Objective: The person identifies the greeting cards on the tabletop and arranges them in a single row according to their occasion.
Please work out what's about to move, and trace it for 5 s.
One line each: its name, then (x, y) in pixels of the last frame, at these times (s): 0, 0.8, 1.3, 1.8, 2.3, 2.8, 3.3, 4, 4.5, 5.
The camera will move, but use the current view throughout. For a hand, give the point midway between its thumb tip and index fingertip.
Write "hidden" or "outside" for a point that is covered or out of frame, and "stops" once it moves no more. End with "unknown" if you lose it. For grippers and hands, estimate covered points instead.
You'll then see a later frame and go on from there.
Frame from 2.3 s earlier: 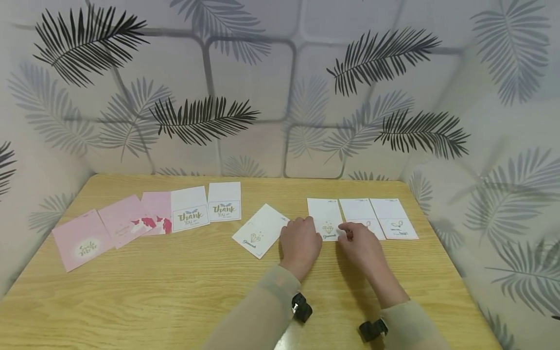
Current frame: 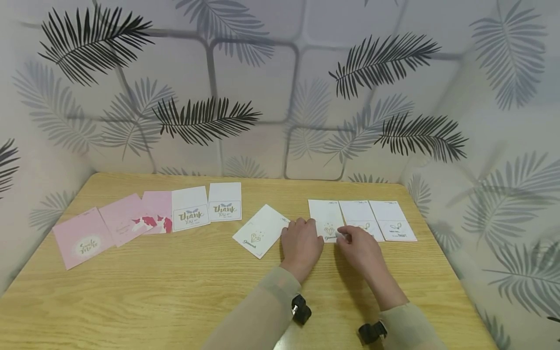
left hand: (316, 228) (299, 217) (267, 217) (245, 220) (242, 225) (244, 228) (246, 231) stops
right hand: (336, 231) (328, 224) (309, 229) (293, 234) (282, 235) stops

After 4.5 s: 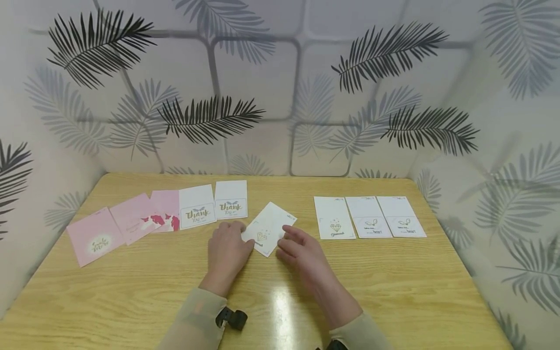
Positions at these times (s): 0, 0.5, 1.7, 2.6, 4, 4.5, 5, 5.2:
white card with gold heart: (269, 228) (269, 228) (268, 224) (277, 219) (301, 214) stops
left hand: (252, 231) (253, 231) (253, 232) (258, 224) (286, 222) stops
right hand: (283, 230) (284, 230) (280, 228) (293, 223) (320, 215) (316, 222) (315, 225) (314, 226)

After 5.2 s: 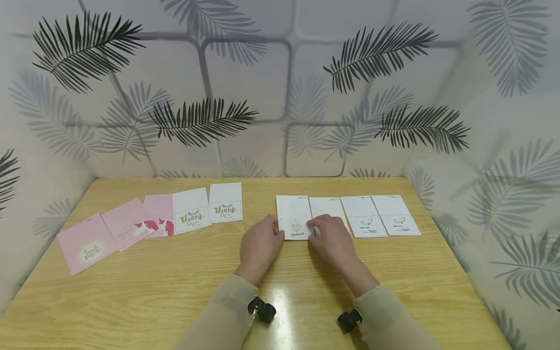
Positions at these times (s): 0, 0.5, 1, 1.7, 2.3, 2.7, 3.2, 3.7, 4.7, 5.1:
right hand: (309, 227) (309, 229) (309, 229) (309, 229) (309, 229) (308, 224) (287, 216) (261, 211) (244, 205) (244, 205)

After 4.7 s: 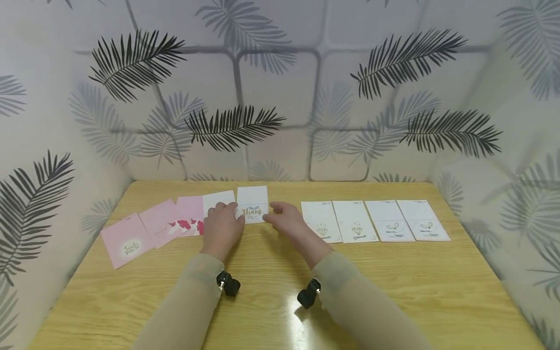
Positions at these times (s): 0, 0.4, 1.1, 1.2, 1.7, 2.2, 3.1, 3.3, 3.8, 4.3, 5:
white thank-you card with gold lettering: (253, 204) (253, 204) (253, 203) (253, 203) (254, 201) (263, 197) (276, 208) (280, 212) (286, 217) (286, 219) (287, 221)
left hand: (244, 208) (246, 211) (246, 212) (245, 212) (243, 210) (247, 207) (263, 217) (267, 220) (272, 224) stops
right hand: (269, 207) (270, 207) (270, 206) (269, 207) (272, 208) (280, 209) (296, 218) (300, 220) (305, 224) (306, 227) (305, 229)

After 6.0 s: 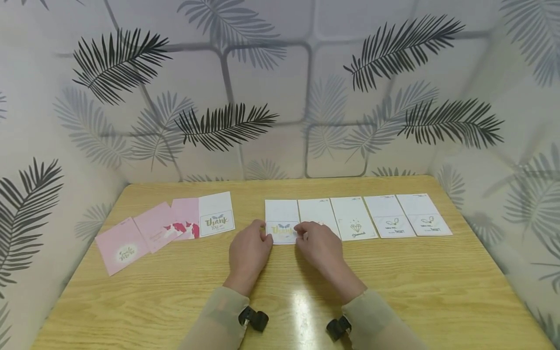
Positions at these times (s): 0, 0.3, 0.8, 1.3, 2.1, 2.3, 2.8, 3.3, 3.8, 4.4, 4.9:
left hand: (269, 226) (270, 227) (270, 227) (270, 227) (261, 222) (252, 221) (229, 218) (208, 215) (204, 218) (205, 220) (207, 222)
right hand: (298, 230) (299, 230) (299, 230) (299, 230) (290, 222) (282, 219) (262, 217) (246, 214) (241, 212) stops

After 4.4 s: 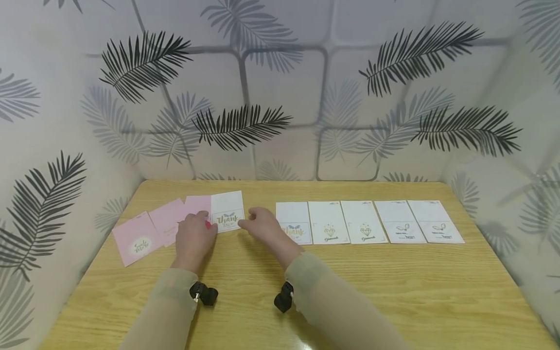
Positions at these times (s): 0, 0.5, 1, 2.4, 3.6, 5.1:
white thank-you card with gold lettering: (227, 211) (228, 211) (227, 209) (238, 206) (254, 220) (257, 222)
left hand: (217, 218) (219, 220) (219, 220) (223, 216) (243, 224) (247, 227)
right hand: (249, 213) (248, 212) (248, 212) (257, 215) (276, 227) (273, 234)

